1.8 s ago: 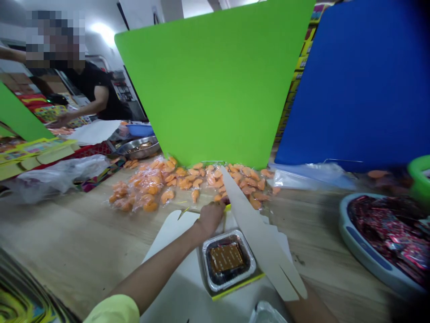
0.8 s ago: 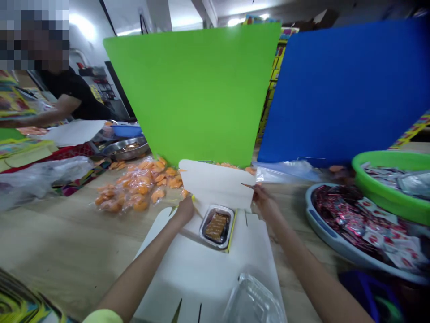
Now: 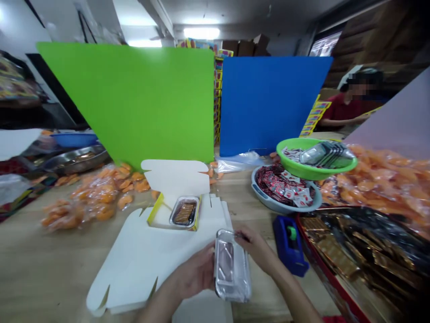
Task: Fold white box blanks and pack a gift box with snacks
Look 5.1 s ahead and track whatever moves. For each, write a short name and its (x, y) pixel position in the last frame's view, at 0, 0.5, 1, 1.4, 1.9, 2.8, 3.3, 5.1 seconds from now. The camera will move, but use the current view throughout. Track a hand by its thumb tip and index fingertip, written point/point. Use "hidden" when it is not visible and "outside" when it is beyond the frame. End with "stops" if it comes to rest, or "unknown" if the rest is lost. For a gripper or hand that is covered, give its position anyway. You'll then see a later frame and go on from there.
stack of empty foil trays: (232, 265) (233, 230) (238, 229) (231, 228) (232, 236) (234, 242) (237, 243) (233, 240)
small foil tray: hidden hidden hidden (237, 208) (232, 190) stops
red and white sachets: hidden hidden hidden hidden hidden (290, 180) hidden (236, 189)
left hand: (216, 252)/(226, 246) (235, 224)/(232, 215) (237, 225)/(234, 210) (229, 216)/(228, 210) (226, 219)/(227, 214) (228, 223)/(229, 216) (229, 224)/(231, 216) (229, 224)/(232, 218)
right hand: (234, 239)/(232, 241) (236, 234)/(240, 236) (240, 230)/(246, 236) (242, 211)/(245, 217) (238, 196)/(236, 195) (287, 184)/(289, 184) unknown

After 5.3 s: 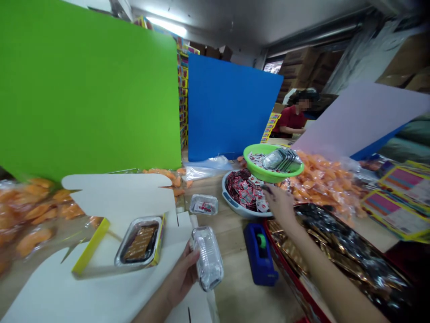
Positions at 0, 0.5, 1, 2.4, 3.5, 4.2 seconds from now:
stack of empty foil trays: (207, 257) (208, 256) (206, 259) (200, 245) (196, 246) (201, 245)
small foil tray: hidden hidden hidden hidden (197, 210) (202, 199)
small black packet: (267, 188) (203, 208) (203, 208) hidden hidden hidden
left hand: (199, 250)/(202, 238) (200, 249)/(202, 238) (199, 250)/(203, 238) (191, 241)/(191, 228) stops
right hand: (263, 192)/(262, 188) (277, 197)/(278, 190) (310, 213)/(307, 216) (204, 207)/(200, 202) (204, 215)/(206, 218) (232, 187)/(233, 186)

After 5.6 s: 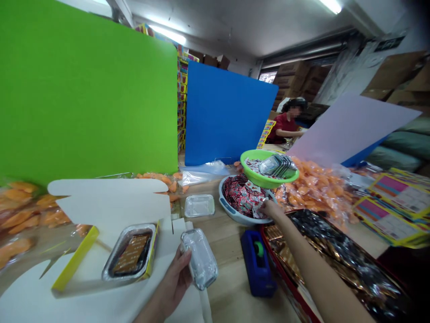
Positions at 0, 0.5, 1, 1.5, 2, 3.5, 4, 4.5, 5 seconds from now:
stack of empty foil trays: (200, 258) (200, 259) (198, 259) (200, 261) (199, 259) (199, 259) (198, 256) (191, 249) (194, 252)
red and white sachets: (261, 209) (234, 205) (204, 200) (196, 209) (196, 209) (196, 209) hidden hidden hidden
small black packet: hidden hidden hidden hidden (292, 203) (198, 210) hidden hidden hidden
gold-brown snack packet: hidden hidden hidden hidden hidden (229, 203) (197, 207) stops

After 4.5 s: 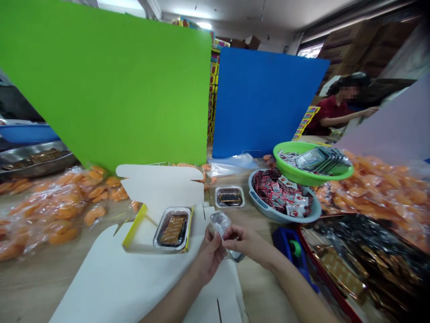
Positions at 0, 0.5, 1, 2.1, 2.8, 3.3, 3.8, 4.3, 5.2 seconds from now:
stack of empty foil trays: (226, 235) (230, 238) (229, 239) (231, 242) (231, 243) stops
red and white sachets: hidden hidden hidden hidden (277, 195) (307, 191) (307, 190) (232, 186) (233, 193)
left hand: (219, 232)/(221, 224) (224, 236)/(224, 228) (219, 231)/(221, 225) (220, 233)/(223, 228) (222, 234)/(224, 229) (223, 235)/(224, 229) (224, 236)/(226, 231) (224, 234)/(228, 227) (227, 239)/(226, 232)
right hand: (224, 241)/(226, 239) (229, 246)/(234, 248) (235, 207)/(228, 205) (236, 206)/(232, 195) (273, 194)/(280, 192) (302, 192)/(303, 195) (302, 191)/(304, 194) (232, 188)/(229, 182) (324, 227)/(331, 223)

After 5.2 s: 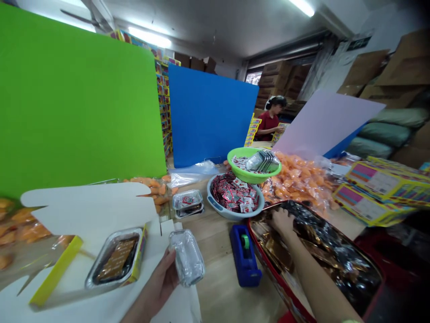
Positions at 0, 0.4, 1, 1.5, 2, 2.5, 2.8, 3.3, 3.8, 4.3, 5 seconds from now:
small foil tray: hidden hidden hidden hidden hidden hidden hidden (179, 242) (183, 195) (185, 198) (186, 196)
small black packet: hidden (257, 196) (182, 204) (182, 204) (182, 204) hidden hidden hidden hidden hidden hidden
gold-brown snack packet: hidden hidden hidden (276, 246) (184, 192) (182, 202) (182, 202) (182, 202) hidden hidden hidden
left hand: (178, 251)/(180, 244) (177, 250)/(181, 243) (178, 250)/(181, 242) (177, 252)/(178, 246) (174, 250)/(180, 241) (171, 246)/(174, 239) (172, 253)/(177, 240) (172, 254)/(174, 236) (176, 251)/(177, 237) (188, 207)/(181, 195) (188, 204)/(182, 195)
right hand: (266, 217)/(271, 213) (253, 198)/(257, 193) (227, 197)/(227, 197) (278, 250)/(278, 245) (190, 198)/(185, 190) (180, 215)/(184, 216) (171, 266)/(179, 263) (188, 243)/(187, 244) (192, 200)/(189, 201) (200, 195)/(199, 191) (227, 199)/(230, 192)

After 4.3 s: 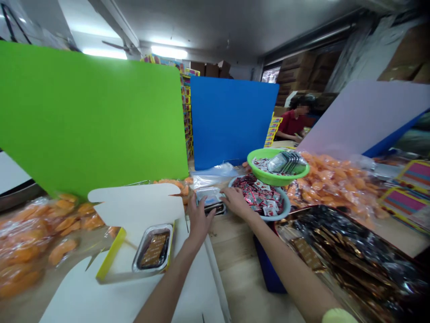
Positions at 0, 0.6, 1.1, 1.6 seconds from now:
red and white sachets: hidden (254, 198) (270, 197) (258, 181)
left hand: (213, 207)/(206, 195) (212, 204)/(206, 195) (210, 203)/(195, 191) (197, 197)/(190, 192)
right hand: (223, 196)/(222, 192) (250, 201)/(253, 194) (272, 201)/(272, 200) (252, 183)/(254, 181)

